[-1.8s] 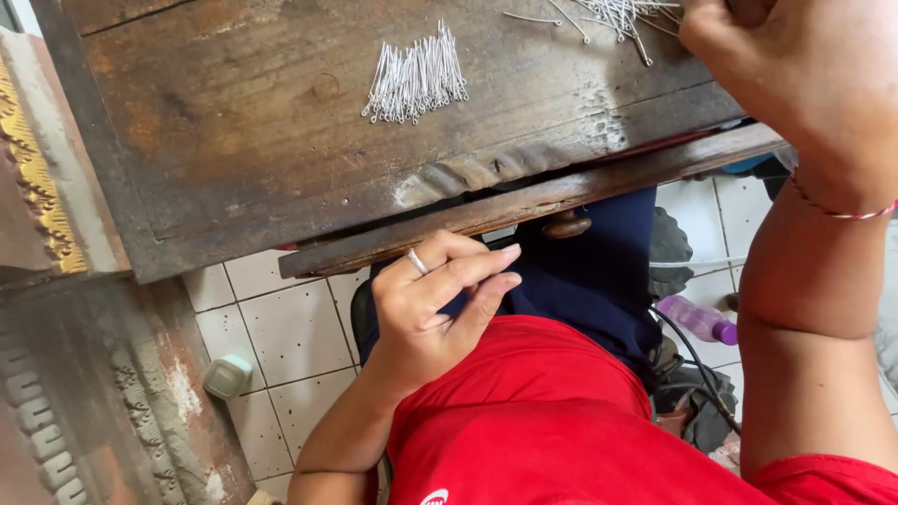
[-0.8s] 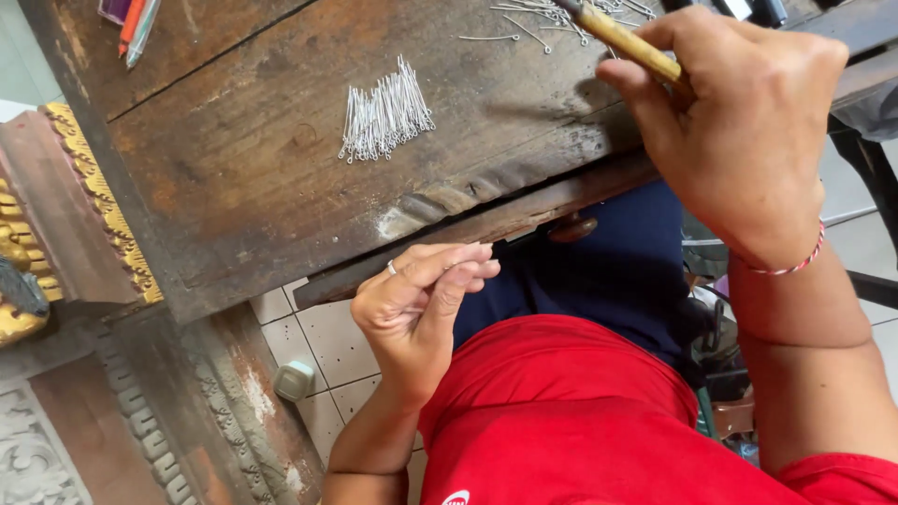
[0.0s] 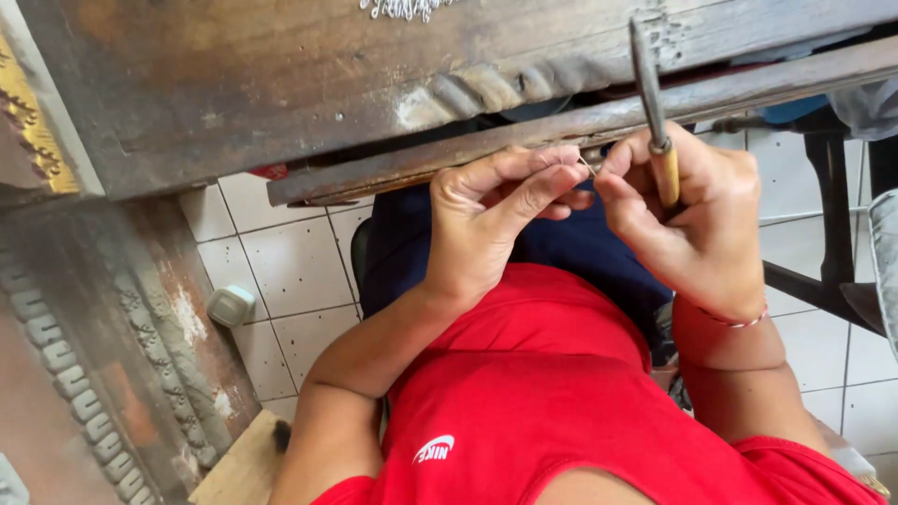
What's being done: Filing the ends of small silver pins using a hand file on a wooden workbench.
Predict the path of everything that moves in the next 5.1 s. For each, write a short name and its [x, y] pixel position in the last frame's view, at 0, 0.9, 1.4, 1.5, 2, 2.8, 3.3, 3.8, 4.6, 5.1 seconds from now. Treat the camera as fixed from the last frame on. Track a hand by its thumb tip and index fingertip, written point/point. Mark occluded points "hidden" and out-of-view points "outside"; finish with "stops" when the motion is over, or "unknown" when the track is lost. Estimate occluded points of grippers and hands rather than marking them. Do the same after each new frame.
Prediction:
hand file with wooden handle: [661, 146] [585, 171] outside outside [675, 56] [581, 157] [528, 170] [503, 188] [525, 152] [493, 155]
small bunch of silver eye pins: [584, 163] [527, 219] [489, 186] [485, 179] [539, 134] [476, 182] [472, 189] [466, 192] [471, 181] [474, 194]
left hand: [566, 178]/[571, 163] [532, 234]/[540, 234] [495, 198]/[499, 189] [489, 192]/[495, 190] [542, 157]/[548, 141] [474, 196]/[483, 180] [467, 199]/[476, 199] [463, 201]/[464, 208] [466, 188]/[471, 196] [476, 205]/[472, 186]
right hand: [605, 169]/[614, 186] [533, 216]/[529, 208] outside outside [587, 157]/[597, 161] [600, 186]/[583, 137] [558, 192]/[540, 168] [542, 203]/[511, 183] [546, 181]/[536, 137] [498, 177]/[509, 180]

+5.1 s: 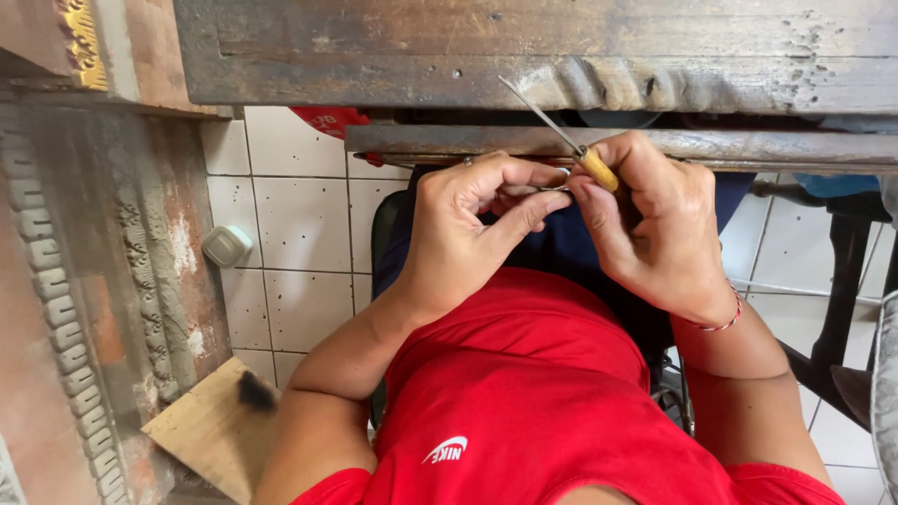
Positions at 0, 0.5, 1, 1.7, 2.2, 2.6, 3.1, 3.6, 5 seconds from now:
hand file with wooden handle: [584, 154] [631, 133] [580, 160] [572, 151] [598, 136] [625, 308] [641, 111] [597, 154] [605, 135]
small bunch of silver eye pins: [556, 188] [525, 115] [527, 108] [528, 109] [557, 173] [577, 323] [561, 170] [537, 115] [539, 124]
left hand: [560, 199]/[561, 180] [522, 128]/[528, 128] [521, 122]/[526, 130] [522, 121]/[525, 128] [545, 176]/[548, 185] [573, 333]/[582, 331] [544, 183]/[550, 185] [533, 128]/[535, 134] [535, 138]/[531, 133]
right hand: [582, 177]/[592, 184] [627, 180]/[615, 130] [603, 202]/[593, 169] [590, 199]/[583, 154] [569, 179]/[560, 147] [595, 350]/[593, 318] [569, 173]/[587, 155] [614, 200]/[613, 156] [628, 178]/[617, 124]

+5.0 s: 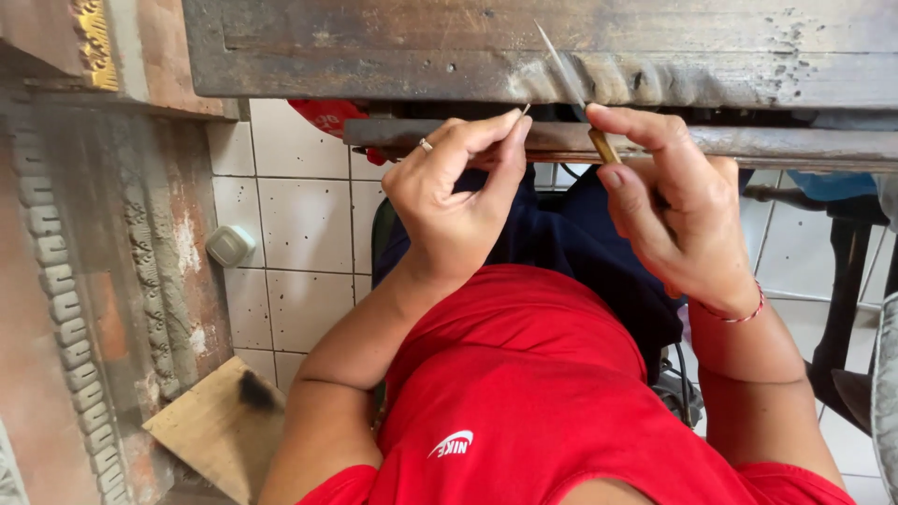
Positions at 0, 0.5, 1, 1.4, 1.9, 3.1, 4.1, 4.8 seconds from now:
hand file with wooden handle: [591, 123] [574, 149] [644, 86] outside outside outside [859, 41] hidden
small bunch of silver eye pins: [525, 111] [529, 94] [528, 79] outside outside hidden hidden hidden
small bunch of silver eye pins: hidden hidden hidden hidden hidden hidden [603, 159] [623, 183]
left hand: [522, 126]/[517, 120] [525, 106]/[524, 106] [523, 98]/[528, 94] outside outside outside [613, 171]/[620, 180] [628, 199]/[628, 204]
right hand: [614, 165]/[603, 113] [599, 202]/[589, 161] [645, 133]/[672, 71] [838, 68]/[860, 40] outside outside [735, 91]/[793, 103] unknown

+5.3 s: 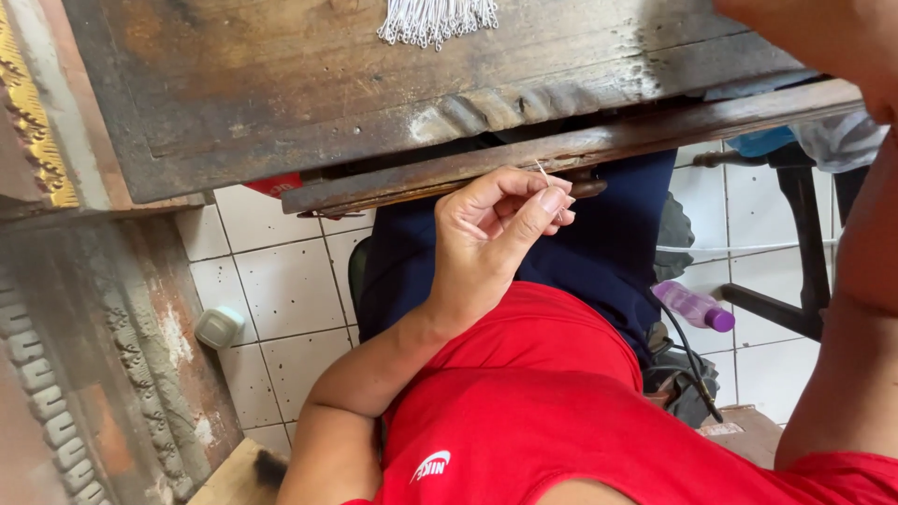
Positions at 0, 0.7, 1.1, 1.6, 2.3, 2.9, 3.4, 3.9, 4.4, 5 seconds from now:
hand file with wooden handle: hidden [575, 148] [569, 171] [566, 185] [537, 155] [513, 188] [493, 187] [511, 144] [493, 135] [535, 146]
small bunch of silver eye pins: [544, 177] [557, 167] [550, 186] [542, 190] [484, 177] [461, 179] [464, 183] [482, 195] [437, 159] [476, 197]
left hand: [555, 196]/[558, 199] [556, 187]/[563, 183] [550, 199]/[549, 203] [534, 193]/[545, 182] [478, 190]/[481, 188] [456, 189]/[459, 189] [455, 189]/[461, 193] [475, 212]/[478, 208] [431, 172]/[443, 171] [466, 202]/[475, 208]
right hand: [721, 1]/[770, 38] [570, 193]/[602, 190] [550, 227]/[544, 161] [548, 214]/[543, 173] [542, 208]/[549, 131] [548, 229]/[521, 187] [529, 220]/[505, 174] [494, 189]/[521, 193] [498, 189]/[504, 125] [510, 200]/[505, 162]

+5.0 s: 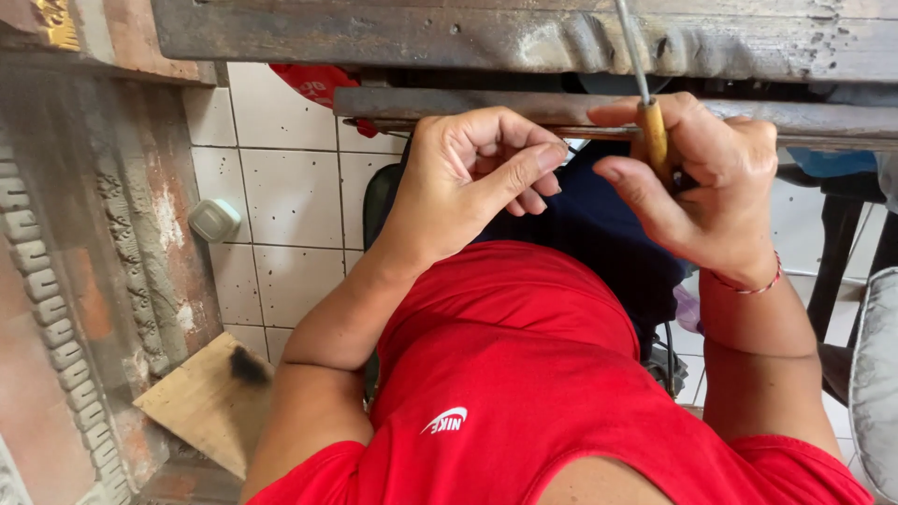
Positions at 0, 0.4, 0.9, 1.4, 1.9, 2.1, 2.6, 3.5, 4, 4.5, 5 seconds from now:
hand file with wooden handle: [648, 105] [606, 111] [595, 129] [598, 118] [602, 83] [619, 71] [589, 120] [566, 119] [623, 157] [660, 281] [647, 84]
small bunch of silver eye pins: [568, 149] [564, 153] [545, 126] [564, 142] [558, 135] [548, 99] [535, 67] [533, 70] [565, 184] [589, 278] [568, 145]
left hand: [557, 152]/[559, 161] [558, 165]/[559, 171] [534, 134]/[536, 141] [556, 150]/[555, 154] [551, 142]/[549, 143] [533, 109]/[541, 113] [527, 80]/[534, 96] [527, 81]/[531, 94] [558, 195]/[556, 202] [579, 277]/[588, 280] [561, 152]/[559, 149]
right hand: [597, 162]/[602, 115] [576, 150]/[580, 151] [602, 179]/[597, 128] [586, 165]/[583, 121] [574, 129]/[580, 134] [576, 126]/[593, 81] [605, 174]/[606, 125] [585, 174]/[578, 129] [578, 186]/[569, 167] [640, 284]/[598, 277] [584, 141]/[591, 135]

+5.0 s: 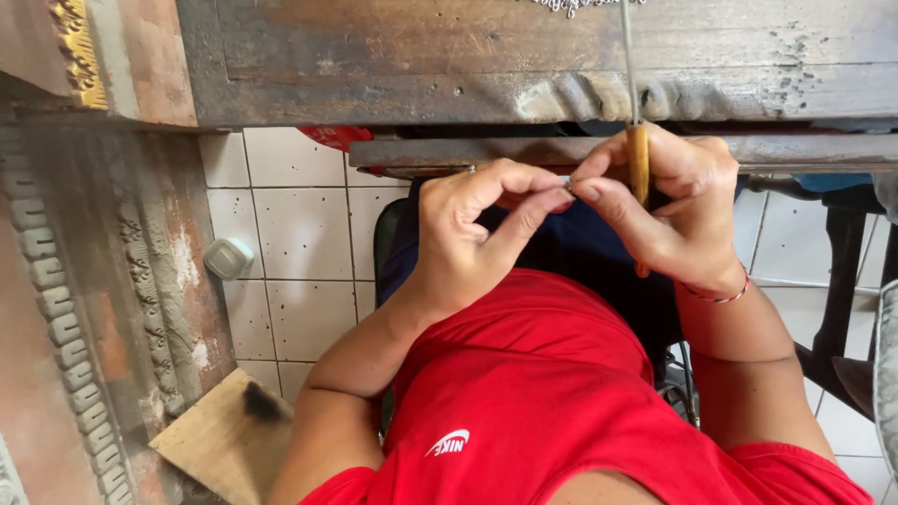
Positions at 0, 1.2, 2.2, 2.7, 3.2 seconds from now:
hand file with wooden handle: [636, 126] [571, 111] [602, 143] [592, 155] [557, 136]
small bunch of silver eye pins: [567, 184] [532, 116] [533, 124] [535, 126] [531, 119]
left hand: [560, 192]/[559, 189] [528, 130]/[529, 140] [522, 128]/[524, 145] [525, 128]/[527, 157] [533, 129]/[533, 152]
right hand: [581, 178]/[587, 172] [586, 163]/[579, 121] [614, 194]/[613, 147] [613, 202]/[605, 163] [586, 187]/[570, 149]

